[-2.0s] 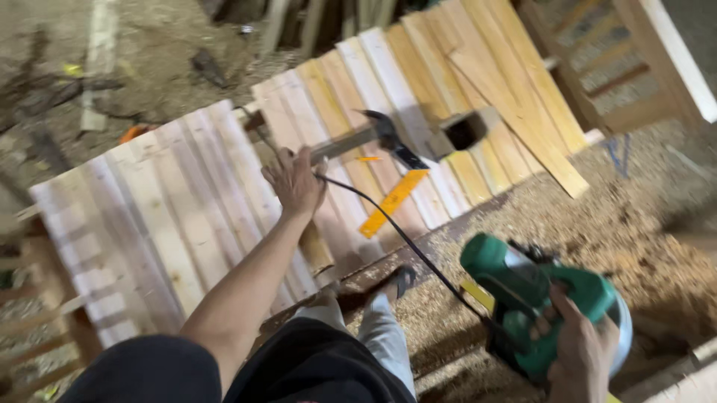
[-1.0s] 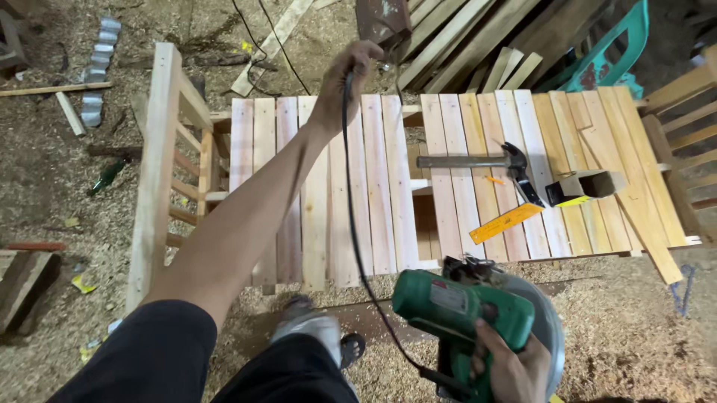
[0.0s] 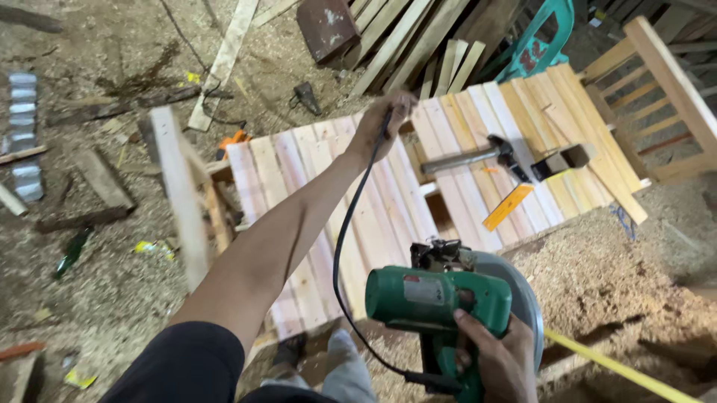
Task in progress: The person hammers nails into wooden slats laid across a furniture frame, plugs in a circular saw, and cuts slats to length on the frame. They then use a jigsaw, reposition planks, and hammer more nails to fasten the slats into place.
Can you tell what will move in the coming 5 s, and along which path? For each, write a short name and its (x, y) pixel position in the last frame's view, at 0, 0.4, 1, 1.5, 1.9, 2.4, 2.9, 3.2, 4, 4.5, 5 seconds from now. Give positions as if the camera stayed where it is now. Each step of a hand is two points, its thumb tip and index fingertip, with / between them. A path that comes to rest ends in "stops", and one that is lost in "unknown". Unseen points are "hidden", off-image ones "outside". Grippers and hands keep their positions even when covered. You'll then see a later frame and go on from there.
green circular saw: (459, 311) (467, 238) (431, 228) (301, 247) (120, 228) (19, 155) outside outside (45, 189) stops
black circular saw power cord: (337, 252) (397, 183) (295, 203) (6, 312) outside outside outside outside (4, 279) outside outside
left hand: (414, 102)/(414, 113) (419, 66)/(427, 73) (233, 53)/(249, 43) outside outside outside outside outside outside outside outside
right hand: (461, 312)/(461, 310) (463, 245)/(467, 238) (425, 232)/(426, 228) (285, 269)/(294, 241) (93, 269)/(88, 220) outside outside outside (35, 197)/(37, 190) (11, 186)/(21, 182) outside

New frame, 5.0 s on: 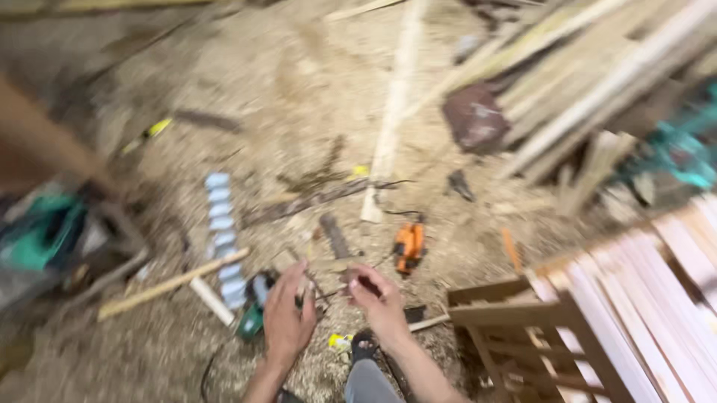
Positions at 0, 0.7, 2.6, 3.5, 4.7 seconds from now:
green jigsaw: (43, 233) (43, 233) (43, 233) (43, 233) outside
black circular saw power cord: (207, 375) (207, 375) (266, 257) (270, 259) (195, 194)
left hand: (310, 290)/(304, 262) outside (89, 235)/(81, 237) (239, 280)/(238, 280) (41, 257)/(61, 258)
right hand: (354, 282)/(349, 267) outside (356, 229)/(362, 227) (271, 253)/(260, 249) (80, 262)/(85, 237)

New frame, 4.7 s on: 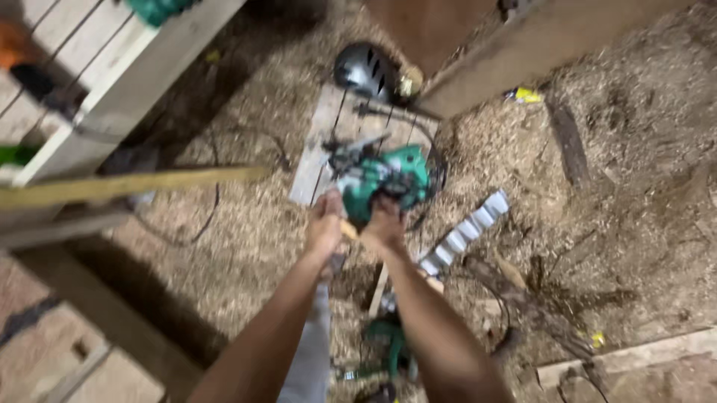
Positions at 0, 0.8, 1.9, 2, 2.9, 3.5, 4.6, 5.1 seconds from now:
green jigsaw: (381, 179) (437, 261) outside outside hidden outside outside outside
black jigsaw power cord: (431, 174) (498, 308) outside outside outside outside outside outside
left hand: (334, 194)/(340, 193) (348, 239)/(366, 232) outside outside outside outside outside outside
right hand: (348, 222)/(372, 192) (400, 320)/(420, 297) outside outside unknown

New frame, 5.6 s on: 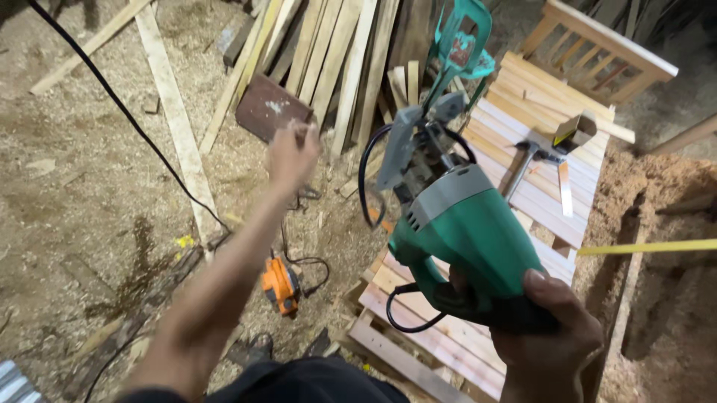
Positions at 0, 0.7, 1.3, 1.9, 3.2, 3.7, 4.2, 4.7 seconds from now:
green jigsaw: (465, 229) (448, 226) (416, 243) (437, 230) (389, 259) stops
black jigsaw power cord: (365, 162) (414, 31) (368, 118) (324, 253) (305, 237) (329, 246) (301, 238) (264, 192)
left hand: (316, 123)/(320, 132) (391, 32)/(402, 26) (358, 122)/(365, 129) (274, 260)/(278, 255) (296, 258)/(313, 262) (325, 199)/(318, 183) (230, 253)/(252, 253) (262, 169)/(275, 166)
right hand: (533, 276)/(486, 242) (532, 254)/(476, 229) (480, 264)/(441, 251) (437, 229)/(435, 232) (309, 214)/(308, 205) (309, 238)/(299, 237) (358, 128)/(347, 139) (281, 152)/(252, 166)

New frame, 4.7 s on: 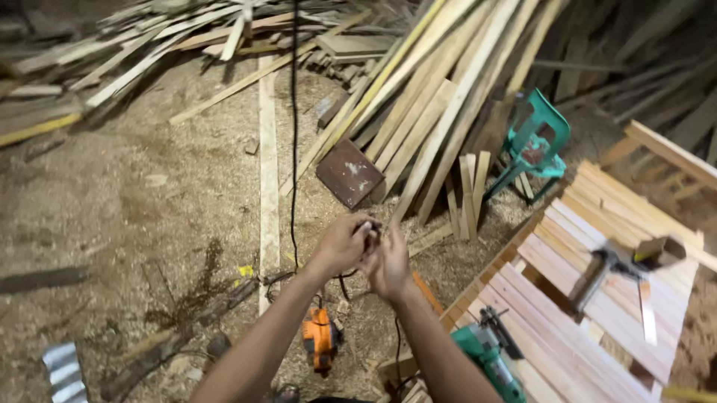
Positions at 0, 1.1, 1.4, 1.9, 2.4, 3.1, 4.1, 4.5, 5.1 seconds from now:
black jigsaw power cord: (364, 252) (387, 263) (389, 292) (383, 224) (368, 151) (382, 103) (419, 134) (546, 322) (546, 322)
left hand: (371, 233)/(379, 232) (358, 301)/(377, 308) (353, 287)/(364, 283) (369, 238)/(377, 236) (330, 196)/(333, 199) outside outside (416, 77)/(372, 28) (399, 227)/(397, 208)
right hand: (387, 221)/(358, 227) (430, 199)/(412, 208) (413, 207)/(408, 210) (420, 191)/(410, 200) (430, 24)/(409, 27) outside outside unknown

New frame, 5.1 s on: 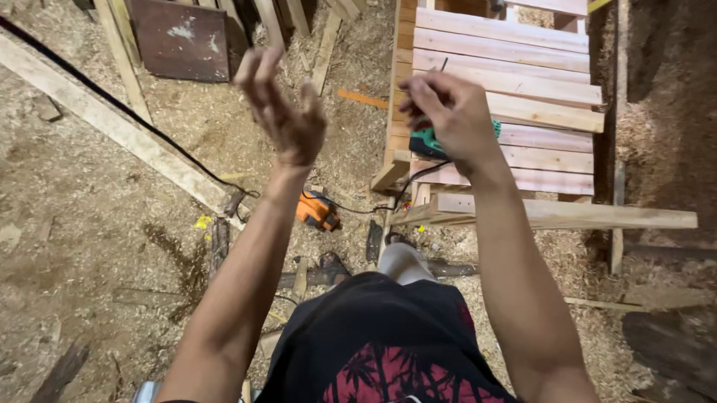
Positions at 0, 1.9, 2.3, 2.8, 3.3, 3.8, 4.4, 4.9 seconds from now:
green jigsaw: (443, 140) (443, 140) (443, 140) (443, 140) (443, 140) (443, 140) (443, 140) (443, 158)

